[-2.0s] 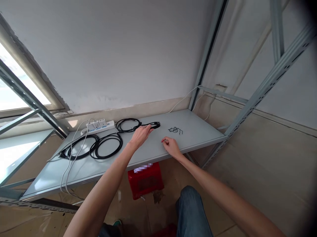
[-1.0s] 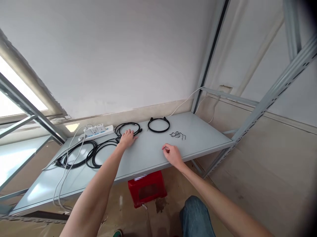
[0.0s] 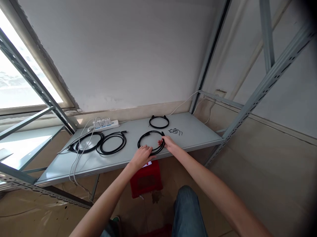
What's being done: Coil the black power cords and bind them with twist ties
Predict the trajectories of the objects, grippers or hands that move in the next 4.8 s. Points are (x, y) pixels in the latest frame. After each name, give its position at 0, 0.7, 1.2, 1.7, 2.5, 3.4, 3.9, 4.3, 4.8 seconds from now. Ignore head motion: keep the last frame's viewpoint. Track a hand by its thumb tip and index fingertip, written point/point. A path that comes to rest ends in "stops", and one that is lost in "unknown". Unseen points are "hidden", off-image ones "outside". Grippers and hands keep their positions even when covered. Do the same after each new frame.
coiled black power cord: (151, 143) (149, 144) (151, 143) (149, 140) (146, 139) stops
left hand: (156, 156)/(152, 154) (138, 138)/(138, 137) (140, 137)/(140, 137) (155, 150)/(153, 151) (145, 152)/(147, 152) (150, 150)/(148, 152) stops

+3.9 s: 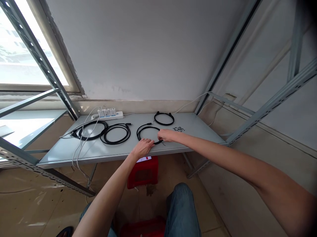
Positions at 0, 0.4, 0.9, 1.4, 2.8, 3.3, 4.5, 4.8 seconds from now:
black twist tie: (163, 142) (162, 144) (162, 146) (161, 148) hidden hidden (157, 136) (157, 136)
left hand: (154, 145)/(151, 146) (154, 144)/(151, 146) (154, 145)/(152, 147) (154, 146)/(152, 148) (153, 144)/(151, 146) (151, 143)/(150, 145) (156, 136)/(157, 139) (156, 137)/(157, 138)

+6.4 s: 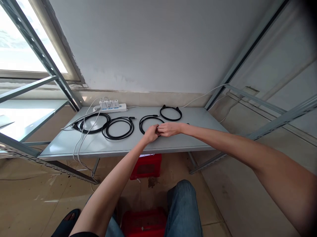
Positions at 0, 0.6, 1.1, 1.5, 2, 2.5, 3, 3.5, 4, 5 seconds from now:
left hand: (160, 135)/(159, 133) (157, 137)/(159, 138) stops

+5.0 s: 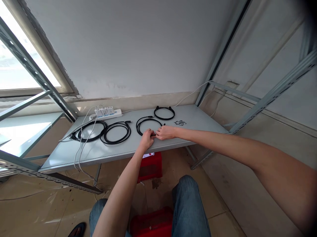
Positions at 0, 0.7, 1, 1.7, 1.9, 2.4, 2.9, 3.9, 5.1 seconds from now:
black twist tie: hidden (161, 132) (160, 130) (159, 121) (159, 121) (152, 118) (150, 117) (150, 118) (147, 118)
black twist tie: hidden hidden hidden hidden hidden hidden hidden (163, 128) (149, 132)
left hand: (153, 136)/(154, 138) (154, 136)/(155, 137) (154, 136)/(156, 136) (137, 137)/(144, 135) (145, 139)/(147, 140) (152, 136)/(151, 135) (148, 134)/(148, 136) (148, 134)/(148, 136) (147, 133)/(149, 133)
right hand: (160, 134)/(159, 136) (162, 130)/(162, 134) (167, 129)/(165, 126) (169, 132)/(168, 127) (169, 132)/(168, 127) (170, 132)/(169, 126) (177, 126)/(176, 124) (163, 129)/(161, 131) (151, 132)/(148, 133)

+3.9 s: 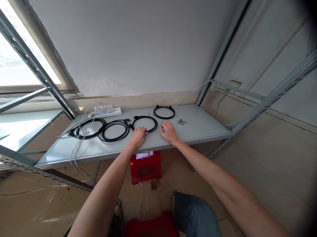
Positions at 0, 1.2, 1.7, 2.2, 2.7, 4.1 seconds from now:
black twist tie: (149, 116) (146, 116) (144, 114) stops
black twist tie: (162, 126) (148, 130) (150, 129) (152, 128) (154, 128) (150, 128)
right hand: (162, 127)/(160, 130) (150, 130)/(147, 131) (153, 130)/(149, 128) (155, 129)/(152, 127) stops

